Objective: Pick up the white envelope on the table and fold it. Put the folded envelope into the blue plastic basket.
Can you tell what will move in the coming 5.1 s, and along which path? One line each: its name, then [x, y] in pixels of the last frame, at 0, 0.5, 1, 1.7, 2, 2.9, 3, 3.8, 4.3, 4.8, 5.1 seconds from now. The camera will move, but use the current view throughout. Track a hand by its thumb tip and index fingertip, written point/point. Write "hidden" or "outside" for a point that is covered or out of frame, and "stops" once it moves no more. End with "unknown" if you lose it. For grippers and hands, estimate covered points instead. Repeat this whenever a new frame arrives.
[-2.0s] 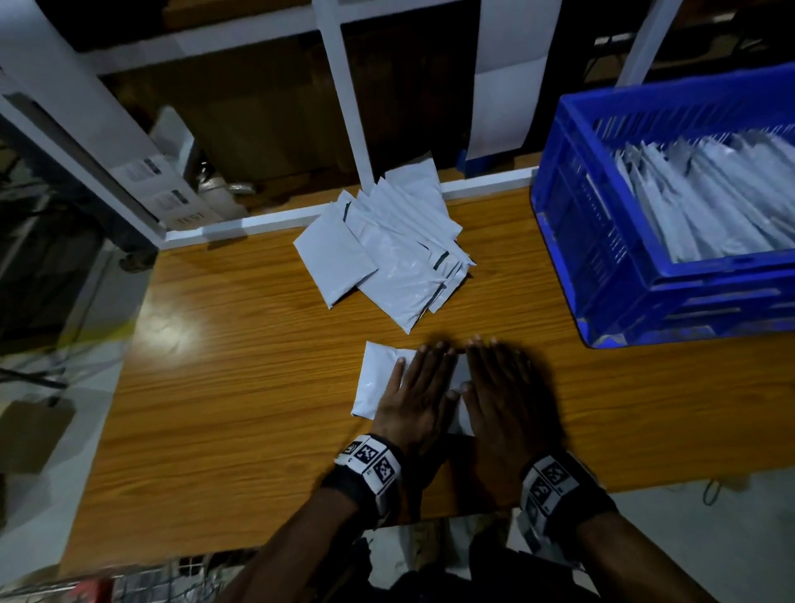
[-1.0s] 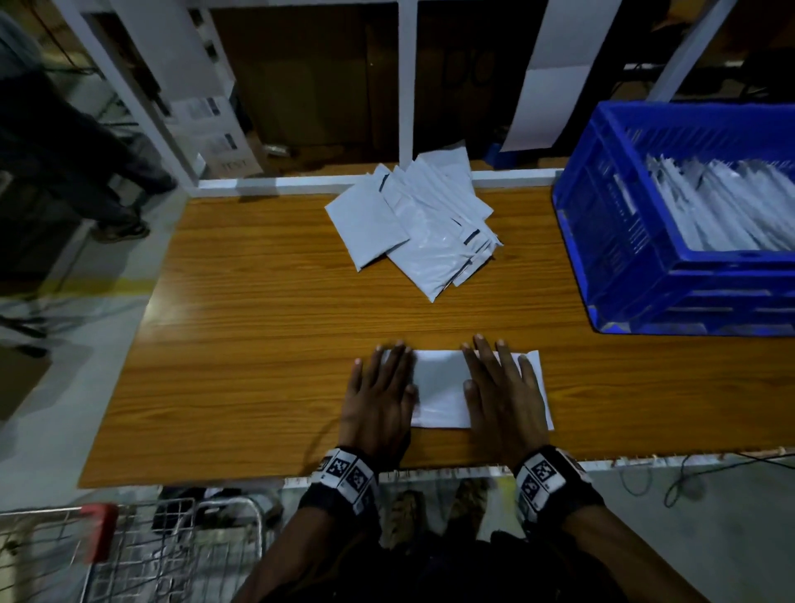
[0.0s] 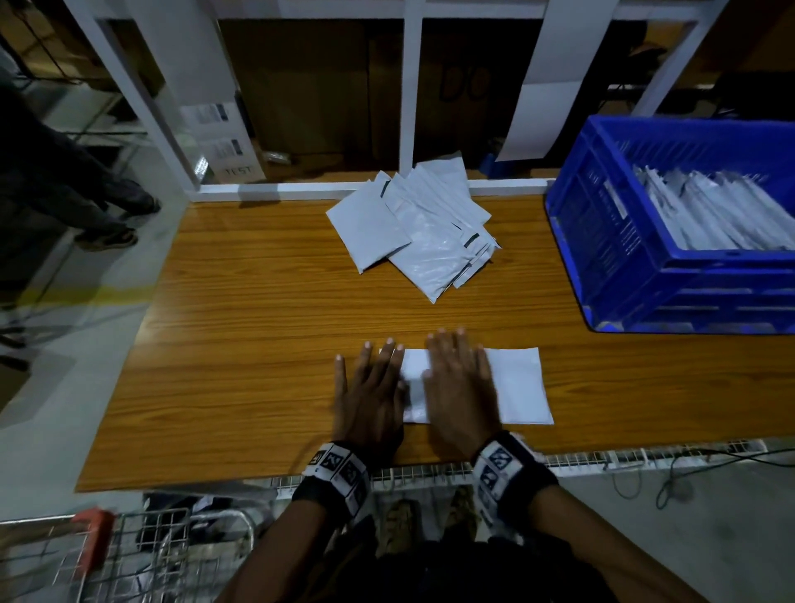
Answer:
long white envelope: [455, 385] [456, 384] [469, 385] [508, 404] [616, 405] outside outside outside outside outside outside
left hand: [399, 384]/[398, 349] [395, 384]/[396, 347] [399, 391]/[398, 352] [510, 395]/[502, 343] [623, 401]/[625, 380] outside outside outside/[732, 216] [786, 226]/[727, 213] outside/[742, 215] outside/[744, 222]
right hand: [427, 375]/[431, 343] [451, 385]/[448, 346] [521, 372]/[529, 344] [550, 440]/[569, 439] [688, 457]/[709, 451] outside outside outside outside outside outside

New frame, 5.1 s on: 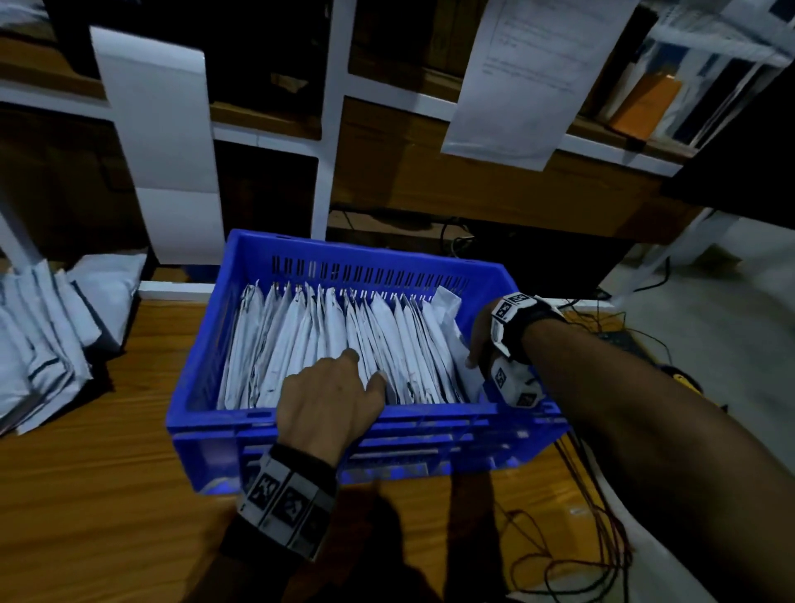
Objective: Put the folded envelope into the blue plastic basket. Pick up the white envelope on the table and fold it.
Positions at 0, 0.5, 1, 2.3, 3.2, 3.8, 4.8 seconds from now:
long white envelope: [457, 342] [452, 343] [441, 349] hidden hidden hidden hidden
small white envelope: outside outside outside outside outside outside [80, 469]
left hand: [380, 369]/[354, 358] [384, 371]/[357, 370] [385, 370]/[358, 373] outside outside outside outside
right hand: [474, 370]/[480, 361] [464, 354]/[456, 322] [471, 360]/[465, 341] outside outside outside [13, 456]/[61, 425]

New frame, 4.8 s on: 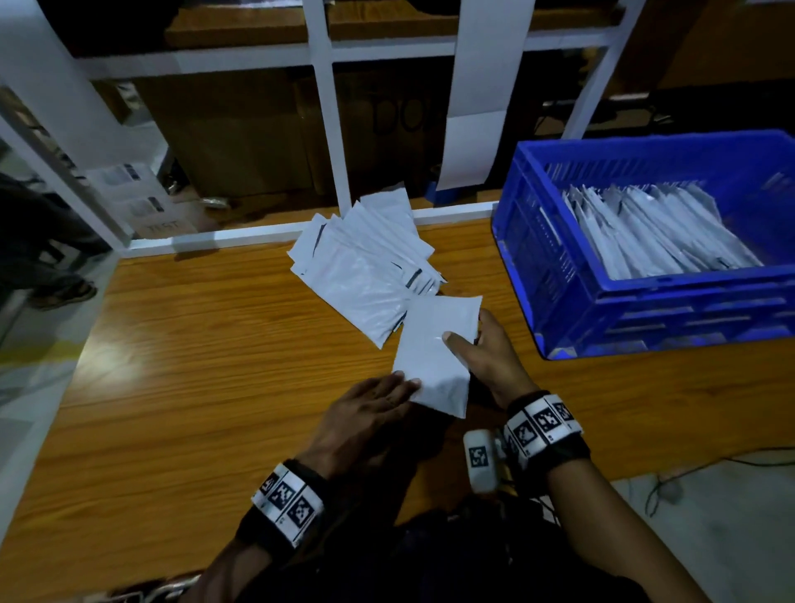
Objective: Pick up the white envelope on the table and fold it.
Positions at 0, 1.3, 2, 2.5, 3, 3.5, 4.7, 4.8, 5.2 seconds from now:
small white envelope: [436, 352] [440, 389] [435, 397] [440, 390] [447, 436] [447, 450] [443, 436] stops
left hand: [399, 434]/[417, 398] [425, 402]/[415, 380] [440, 398]/[435, 355] [443, 402]/[436, 361] [433, 461]/[433, 423] [434, 446]/[438, 414] [435, 458]/[428, 414] stops
right hand: [445, 333]/[455, 314] [454, 381]/[456, 377] [457, 386]/[460, 353] [458, 384]/[463, 348] [465, 431]/[466, 408] [460, 430]/[456, 401] [461, 450]/[457, 410] stops

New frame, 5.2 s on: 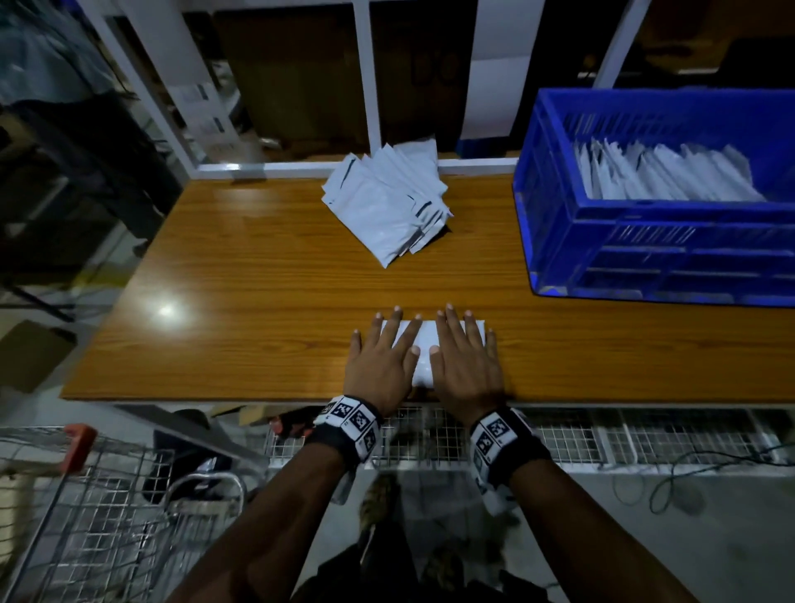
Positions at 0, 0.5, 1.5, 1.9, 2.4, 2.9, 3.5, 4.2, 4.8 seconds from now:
small white envelope: [431, 353] [431, 354] [430, 355] [434, 321] [421, 328] [427, 327] [434, 326] [421, 325] [434, 329]
left hand: [414, 348]/[414, 315] [385, 357]/[382, 322] [395, 338]/[378, 309] [372, 331]/[403, 311] [408, 330]/[410, 315] [398, 319]/[407, 301] [397, 316]/[400, 300] [414, 323]/[416, 297] [422, 328]/[427, 307]
right hand: [437, 347]/[444, 316] [404, 345]/[411, 311] [466, 338]/[496, 312] [499, 342]/[473, 331] [450, 314]/[443, 295] [470, 319]/[484, 296] [424, 326]/[426, 302] [450, 317]/[464, 297] [461, 326]/[475, 303]

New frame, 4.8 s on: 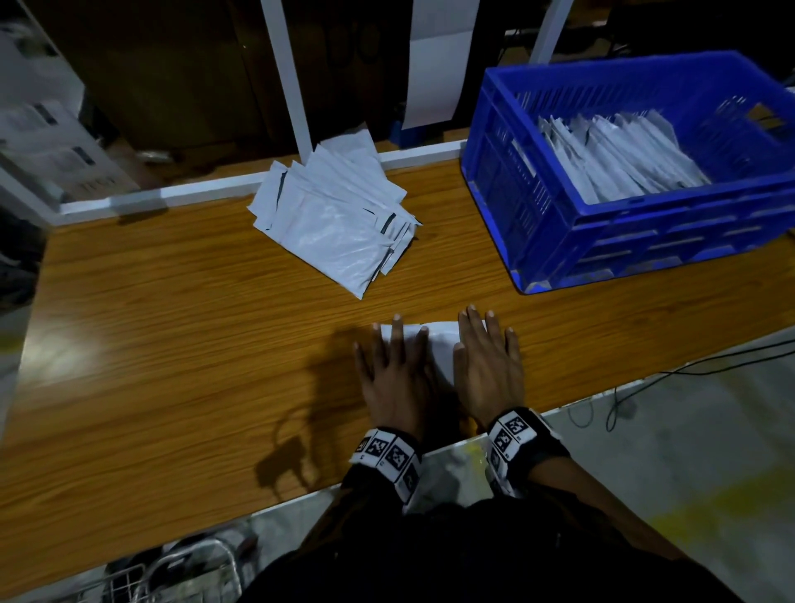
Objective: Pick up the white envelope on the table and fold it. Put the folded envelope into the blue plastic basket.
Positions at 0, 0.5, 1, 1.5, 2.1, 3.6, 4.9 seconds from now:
small white envelope: [436, 357] [424, 356] [441, 382] [511, 427] [721, 444] outside [714, 159]
left hand: [428, 362]/[421, 333] [371, 368]/[369, 331] [401, 370]/[394, 333] [489, 410]/[476, 340] [688, 415]/[671, 369] [674, 158]/[617, 118] [687, 154]/[629, 150]
right hand: [464, 347]/[467, 316] [462, 345]/[468, 315] [465, 378]/[515, 337] [534, 441]/[554, 429] [761, 451]/[777, 448] outside [721, 184]/[723, 187]

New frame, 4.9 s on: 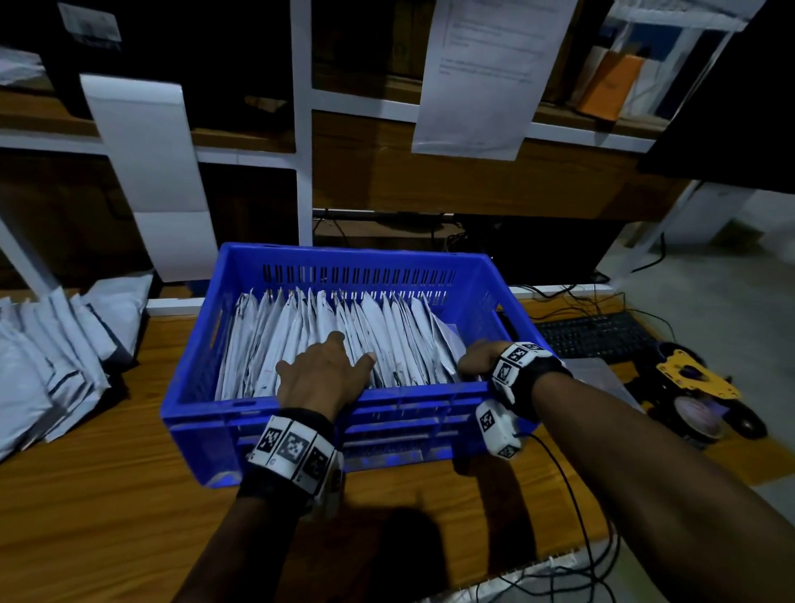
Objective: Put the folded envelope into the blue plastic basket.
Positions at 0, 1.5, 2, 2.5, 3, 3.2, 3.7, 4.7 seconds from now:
small white envelope: [452, 349] [434, 343] [433, 343] [435, 340] [435, 340] [435, 340] [435, 340] hidden
left hand: [372, 349]/[338, 335] [372, 349]/[346, 345] [372, 349]/[345, 347] [371, 348]/[344, 345] [370, 349]/[344, 346] [370, 349]/[346, 346] [369, 346]/[346, 345] [222, 456]/[235, 431]
right hand: [459, 376]/[469, 378] [451, 377]/[439, 351] [443, 377]/[431, 348] [417, 356]/[433, 334] [417, 349]/[434, 344] [417, 353]/[434, 350] [427, 347]/[448, 332] [375, 506]/[379, 464]

